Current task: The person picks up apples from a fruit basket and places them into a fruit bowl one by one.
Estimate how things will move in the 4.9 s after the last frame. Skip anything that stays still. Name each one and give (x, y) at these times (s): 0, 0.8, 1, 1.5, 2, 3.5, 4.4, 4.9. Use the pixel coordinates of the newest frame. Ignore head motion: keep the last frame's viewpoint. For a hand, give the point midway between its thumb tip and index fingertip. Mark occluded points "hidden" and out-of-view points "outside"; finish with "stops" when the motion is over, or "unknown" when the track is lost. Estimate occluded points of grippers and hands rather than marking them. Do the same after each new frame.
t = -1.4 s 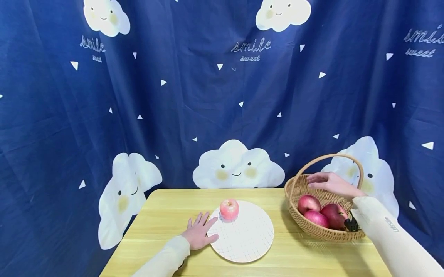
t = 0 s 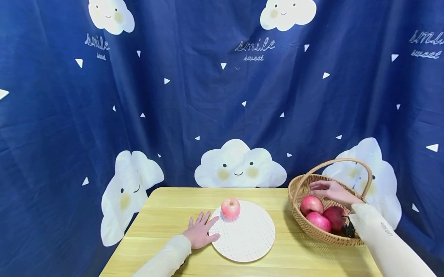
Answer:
red apple: (312, 206) (312, 206) (312, 206) (311, 205) (311, 204) (312, 204) (311, 198) (313, 194)
right hand: (310, 190) (309, 197) (309, 198) (309, 201) (307, 201) (309, 200) (309, 193) (310, 191)

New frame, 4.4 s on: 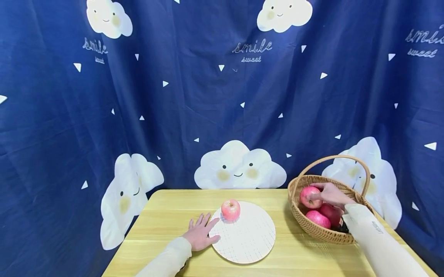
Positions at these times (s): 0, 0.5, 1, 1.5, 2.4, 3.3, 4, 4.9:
red apple: (311, 198) (313, 194) (314, 191) (319, 188) (325, 190) (325, 193) (313, 198) (290, 205)
right hand: (308, 193) (309, 190) (312, 186) (316, 183) (323, 183) (322, 186) (309, 193) (287, 200)

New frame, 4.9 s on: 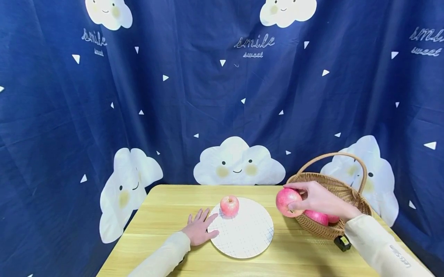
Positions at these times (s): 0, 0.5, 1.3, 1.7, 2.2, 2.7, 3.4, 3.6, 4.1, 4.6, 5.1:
red apple: (289, 202) (279, 202) (267, 206) (264, 206) (261, 207) (258, 209) (255, 212) (253, 212) (249, 213) stops
right hand: (286, 197) (276, 198) (262, 201) (260, 202) (257, 202) (254, 204) (252, 207) (250, 207) (247, 207) (247, 205) (248, 201)

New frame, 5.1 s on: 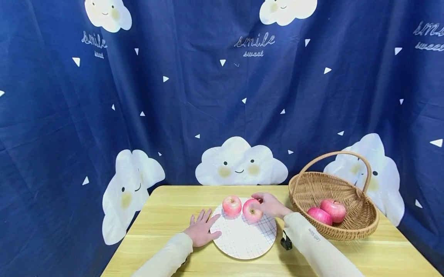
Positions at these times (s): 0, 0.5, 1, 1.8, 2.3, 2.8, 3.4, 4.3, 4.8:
right hand: (251, 201) (250, 198) (253, 197) (253, 198) (252, 200) (252, 199) (254, 200) (264, 205) (274, 204)

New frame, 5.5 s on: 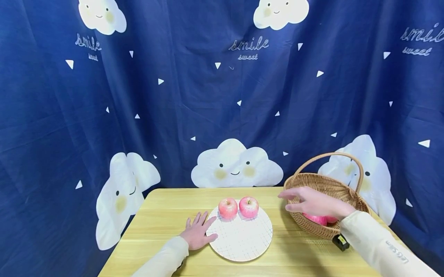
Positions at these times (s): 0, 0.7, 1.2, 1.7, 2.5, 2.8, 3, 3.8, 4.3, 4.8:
right hand: (281, 202) (293, 197) (300, 191) (306, 192) (315, 195) (318, 193) (320, 193) (326, 199) (326, 203) (328, 206)

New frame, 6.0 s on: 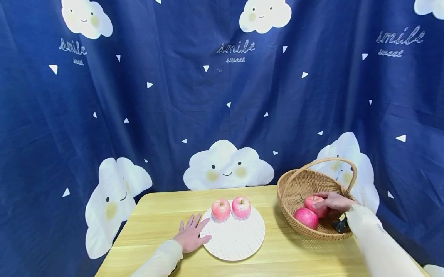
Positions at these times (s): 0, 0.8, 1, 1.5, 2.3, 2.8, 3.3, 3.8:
red apple: (316, 206) (316, 207) (316, 206) (316, 203) (317, 196) (319, 192) stops
right hand: (314, 203) (313, 204) (313, 203) (313, 199) (313, 192) (315, 188) stops

